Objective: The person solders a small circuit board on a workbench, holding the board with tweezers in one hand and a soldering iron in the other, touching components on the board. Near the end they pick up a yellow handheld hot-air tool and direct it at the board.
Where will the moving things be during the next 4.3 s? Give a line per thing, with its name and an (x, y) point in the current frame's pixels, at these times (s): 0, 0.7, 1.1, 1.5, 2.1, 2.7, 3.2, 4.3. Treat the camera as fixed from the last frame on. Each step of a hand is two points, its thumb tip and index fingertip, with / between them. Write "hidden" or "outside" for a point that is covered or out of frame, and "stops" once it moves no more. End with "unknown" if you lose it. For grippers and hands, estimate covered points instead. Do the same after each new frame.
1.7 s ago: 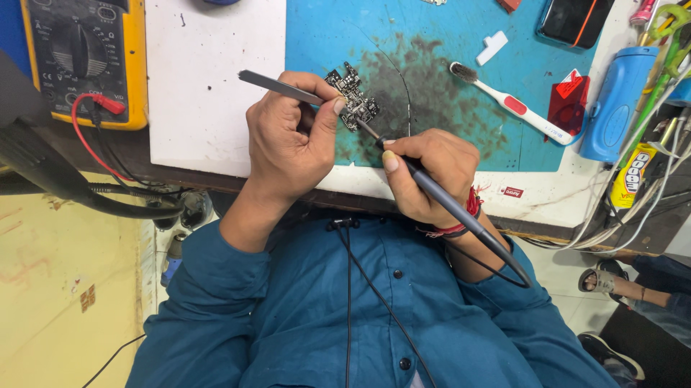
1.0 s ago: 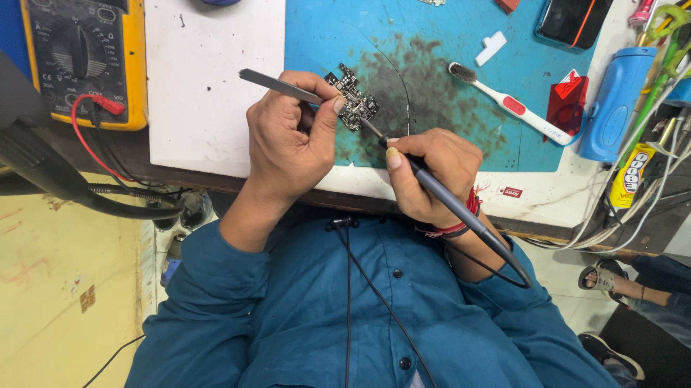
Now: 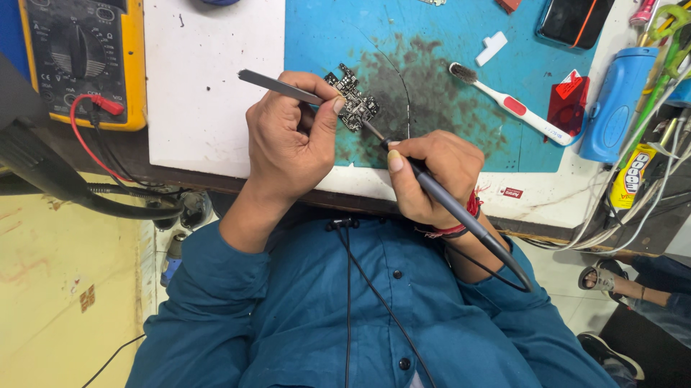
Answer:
metal tweezers: (289, 91) (289, 91) (289, 91) (291, 94) (299, 95) (302, 96) (304, 97) (298, 94)
grey soldering iron: (438, 192) (440, 193) (440, 193) (437, 192) (437, 192) (449, 179) (448, 186) (443, 188)
left hand: (338, 96)/(330, 98) (338, 96)/(330, 98) (338, 96)/(330, 98) (342, 100)/(333, 100) (346, 103)/(337, 101) (349, 105)/(338, 106) (351, 108)/(340, 108) (346, 101)/(335, 101)
right hand: (393, 153)/(399, 153) (395, 154)/(402, 155) (396, 154)/(403, 155) (394, 154)/(400, 153) (394, 155)/(400, 154) (401, 145)/(414, 133) (395, 148)/(401, 146) (396, 151)/(402, 151)

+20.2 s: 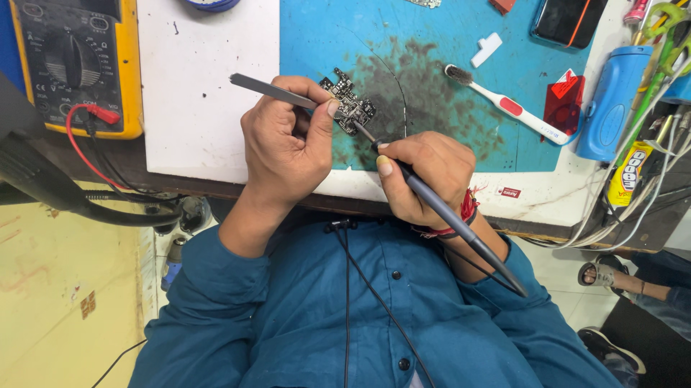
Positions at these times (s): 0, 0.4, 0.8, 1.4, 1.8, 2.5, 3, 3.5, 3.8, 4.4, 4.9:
small black circuit board: (349, 102) (349, 102) (349, 103) (353, 106) (347, 111) (354, 122) (359, 122) stops
metal tweezers: (283, 94) (282, 95) (280, 92) (280, 93) (276, 89) (289, 92) (278, 99) (298, 109) (292, 106) stops
grey soldering iron: (430, 195) (433, 188) (394, 176) (401, 161) (395, 171) (395, 168) (408, 159) (436, 182) (435, 181) stops
left hand: (333, 98)/(325, 101) (333, 97)/(324, 98) (329, 93)/(319, 89) (333, 96)/(323, 93) (327, 89)/(316, 82) (334, 103)/(327, 101) (333, 99)/(320, 92) (342, 106)/(335, 99) stops
right hand: (384, 156)/(388, 149) (388, 145)/(394, 131) (359, 151)/(370, 118) (377, 130)/(386, 106) (377, 139)/(374, 119) (376, 136)/(374, 110) (372, 145)/(404, 99) (393, 142)/(399, 136) stops

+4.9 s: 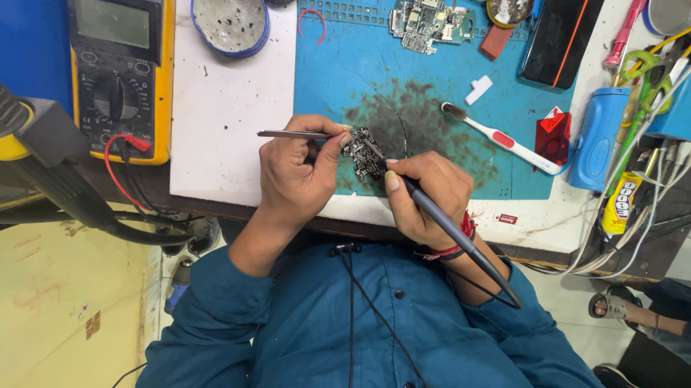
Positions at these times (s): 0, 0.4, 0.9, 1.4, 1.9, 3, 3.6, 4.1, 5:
small black circuit board: (365, 154) (367, 155) (366, 155) (367, 155) (368, 155) (377, 169) (376, 170) (375, 169) (371, 164)
metal tweezers: (303, 135) (307, 139) (303, 140) (306, 142) (308, 143) (319, 172) (316, 173) (312, 167) (309, 160)
grey soldering iron: (432, 208) (434, 213) (434, 215) (431, 217) (436, 219) (450, 237) (448, 238) (445, 236) (436, 228)
left hand: (344, 132)/(338, 130) (345, 136)/(340, 132) (344, 137)/(337, 135) (348, 137)/(339, 135) (348, 136)/(338, 134) (359, 160)/(349, 155) (360, 161)/(350, 155) (353, 157)/(346, 152) (353, 151)/(346, 145)
right hand: (392, 170)/(396, 166) (393, 174)/(397, 168) (394, 175)/(397, 170) (391, 176)/(393, 168) (397, 177)/(399, 168) (413, 204)/(419, 196) (408, 205)/(415, 195) (404, 200)/(408, 193) (398, 189)/(400, 181)

